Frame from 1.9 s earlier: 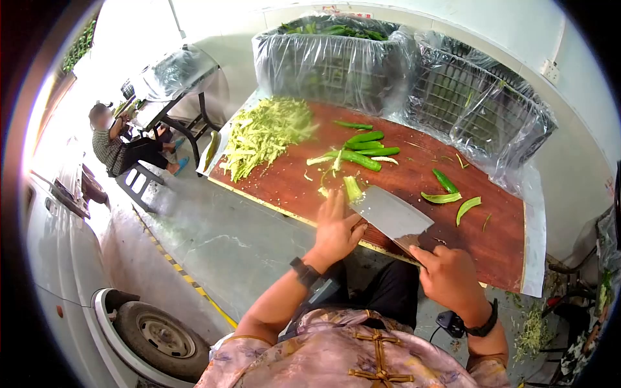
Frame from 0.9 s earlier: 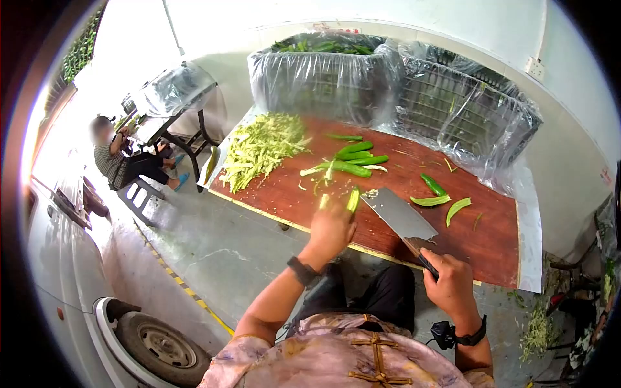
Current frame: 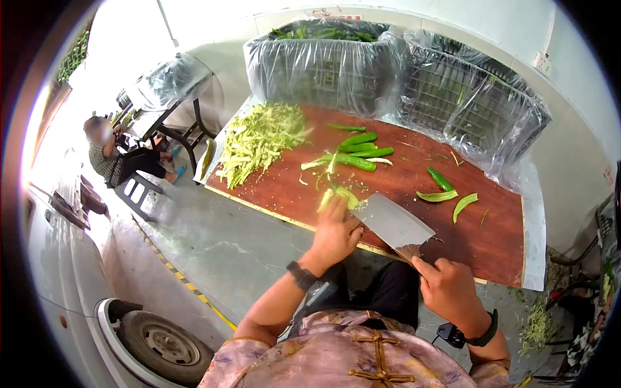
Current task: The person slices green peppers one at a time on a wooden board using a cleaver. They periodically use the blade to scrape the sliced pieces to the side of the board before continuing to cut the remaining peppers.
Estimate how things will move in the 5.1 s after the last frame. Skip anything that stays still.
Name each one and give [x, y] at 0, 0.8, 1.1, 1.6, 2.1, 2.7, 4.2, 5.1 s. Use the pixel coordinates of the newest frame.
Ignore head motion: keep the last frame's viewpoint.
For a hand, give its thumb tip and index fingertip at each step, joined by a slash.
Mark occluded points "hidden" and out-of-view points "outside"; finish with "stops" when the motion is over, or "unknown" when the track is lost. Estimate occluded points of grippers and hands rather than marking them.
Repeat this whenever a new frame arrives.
steel cleaver with black handle: [396, 224] [386, 214] [389, 215] [382, 206] [387, 210] [390, 218] [372, 230] [393, 218]
short green pepper half: [347, 198] [343, 185] [347, 189] [345, 186] [346, 197] [356, 200] [353, 199] [347, 206]
left hand: [359, 226]/[357, 219] [339, 208]/[342, 195] [337, 196]/[337, 179] [338, 196]/[338, 180] [333, 194]/[339, 177] [331, 191]/[332, 184] [334, 212]/[330, 203] [327, 218]/[324, 207]
right hand: [424, 276]/[416, 257] [412, 264]/[404, 246] [415, 264]/[408, 245] [409, 254]/[400, 237] [413, 257]/[407, 239] [422, 265]/[423, 246] [416, 271]/[408, 252] [427, 258]/[421, 240]

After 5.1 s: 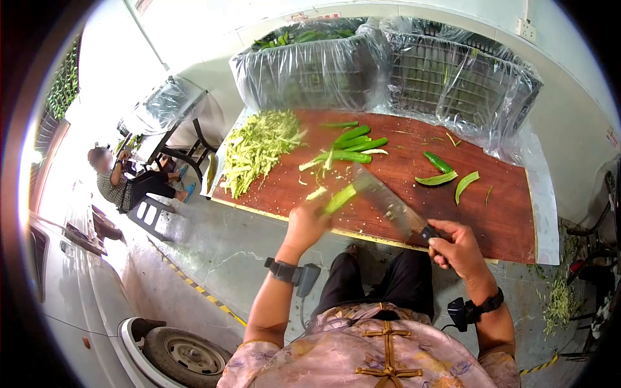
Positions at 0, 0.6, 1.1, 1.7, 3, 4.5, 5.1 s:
steel cleaver with black handle: [390, 206] [366, 218] [381, 202] [406, 198] [403, 174] [415, 219] [413, 222]
short green pepper half: [340, 199] [337, 198] [334, 199] [462, 170] stops
long green pepper: [349, 156] [349, 156] [349, 156] [349, 156] [347, 210] [370, 205] [365, 205]
left hand: [327, 214]/[324, 204] [327, 210]/[322, 202] [320, 212]/[318, 204] [391, 156]/[393, 136] [364, 222]/[377, 204] [366, 210]/[371, 197] [372, 222]/[378, 201]
right hand: [428, 242]/[422, 225] [416, 248]/[407, 230] [429, 237]/[420, 218] [437, 231]/[433, 218] [422, 208]/[419, 205] [440, 259]/[434, 256] [434, 263]/[423, 261]

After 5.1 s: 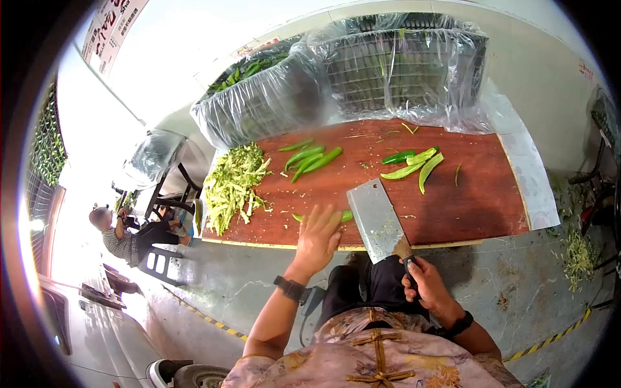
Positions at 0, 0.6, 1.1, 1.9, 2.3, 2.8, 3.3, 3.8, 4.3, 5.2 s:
steel cleaver with black handle: [378, 223] [375, 221] [365, 225] [347, 219] [345, 228] [337, 225] [336, 231] [328, 231] [313, 225] [345, 186]
long green pepper: [326, 217] [325, 218] [327, 218] [327, 220] [326, 221] [325, 216] [326, 220] [323, 216] [326, 216] [285, 202]
left hand: [337, 232]/[338, 211] [339, 234]/[339, 211] [332, 231]/[330, 207] [323, 232]/[315, 209] [315, 229]/[309, 209] [314, 238]/[303, 217] [318, 240]/[309, 219] [316, 236]/[305, 215] [314, 231]/[309, 214] [318, 227]/[320, 221]
right hand: [408, 259]/[399, 259] [403, 259]/[395, 261] [395, 260]/[389, 264] [373, 256]/[369, 260] [376, 263]/[372, 267] [360, 254]/[359, 260] [364, 264]/[361, 268] [355, 262]/[354, 267] [331, 256]/[333, 263] [386, 235]/[382, 224]

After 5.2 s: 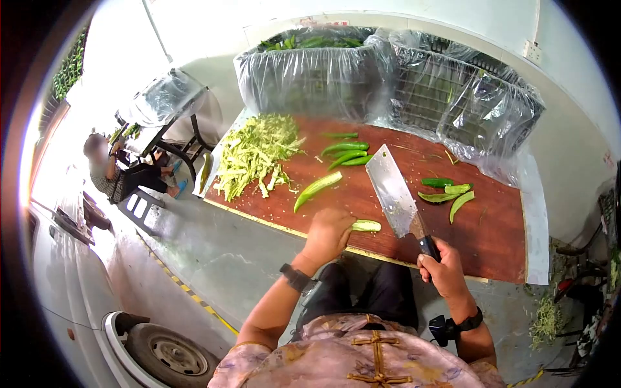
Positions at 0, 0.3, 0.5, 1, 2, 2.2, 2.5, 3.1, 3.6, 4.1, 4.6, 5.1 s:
steel cleaver with black handle: [394, 194] [388, 188] [388, 201] [400, 227] [397, 233] [393, 238] [391, 236] [380, 227] [379, 227] [379, 226] [369, 221] [373, 201]
pale green pepper half: [363, 226] [365, 228] [368, 227] [356, 208] [344, 215] [342, 213] [347, 215] [343, 212] [340, 210] [340, 209] [337, 208] [343, 214]
left hand: [348, 226]/[352, 220] [350, 229]/[358, 221] [360, 233]/[366, 223] [355, 222]/[352, 220] [345, 228]/[343, 209] [342, 226]/[341, 210] [342, 217]/[344, 203] [345, 221]/[343, 201] [342, 245]/[344, 225] [354, 247]/[349, 228] [354, 245]/[349, 230] [352, 243]/[349, 225]
right hand: [420, 254]/[417, 242] [416, 249]/[412, 240] [424, 257]/[421, 244] [437, 277]/[437, 255] [434, 281]/[424, 266] [433, 287]/[422, 272] [428, 285]/[417, 269] [409, 281]/[400, 264] [408, 280]/[400, 265] [411, 275]/[403, 259] [398, 274]/[390, 257] [404, 249]/[397, 231]

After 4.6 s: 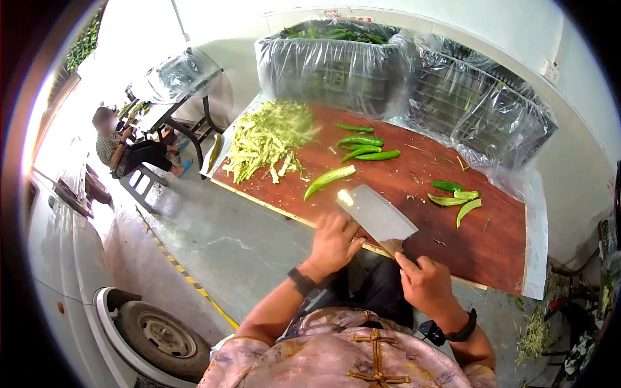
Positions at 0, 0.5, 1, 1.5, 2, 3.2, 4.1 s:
steel cleaver with black handle: [380, 216] [386, 197] [408, 222] [410, 225] [405, 222] [374, 211] [373, 202]
long green pepper: [328, 178] [328, 178] [328, 178] [328, 178] [327, 176] [319, 189] [325, 196]
pale green pepper half: [346, 201] [352, 207] [358, 212] [417, 149] [439, 165] stops
left hand: [361, 239]/[358, 223] [360, 237]/[359, 218] [348, 208]/[354, 200] [415, 162]/[413, 150] [315, 189]/[314, 176] [329, 215]/[331, 206] [325, 205]/[326, 192]
right hand: [403, 272]/[397, 254] [412, 248]/[407, 229] [429, 276]/[429, 258] [422, 279]/[423, 261] [421, 278]/[421, 258] [403, 258]/[395, 241] [411, 257]/[401, 237]

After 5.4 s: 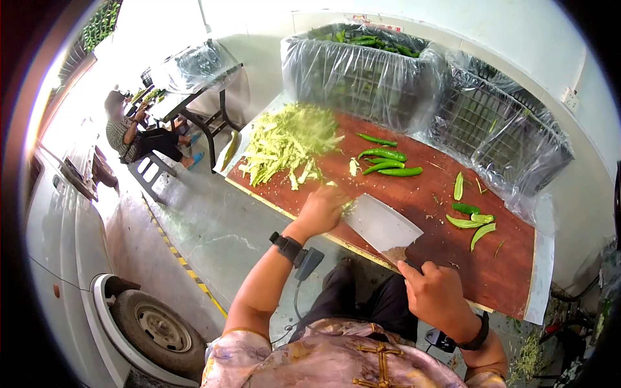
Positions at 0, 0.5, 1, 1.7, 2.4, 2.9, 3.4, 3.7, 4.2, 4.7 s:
steel cleaver with black handle: [384, 225] [381, 224] [377, 223] [368, 210] [374, 212] [384, 223] [384, 224] [384, 224] [384, 223] [405, 221]
left hand: [338, 206]/[350, 197] [335, 202]/[353, 188] [331, 202]/[338, 184] [329, 199]/[336, 180] [329, 197]/[335, 175] [333, 204]/[339, 193] [324, 191]/[323, 184] [317, 185]/[313, 168] [331, 196]/[334, 186] [338, 202]/[341, 193]
right hand: [410, 282]/[400, 264] [404, 277]/[400, 260] [397, 279]/[393, 259] [381, 261]/[378, 242] [389, 263]/[384, 246] [404, 278]/[400, 261] [403, 279]/[399, 262] [403, 280]/[399, 263] [404, 278]/[400, 262] [423, 279]/[422, 261]

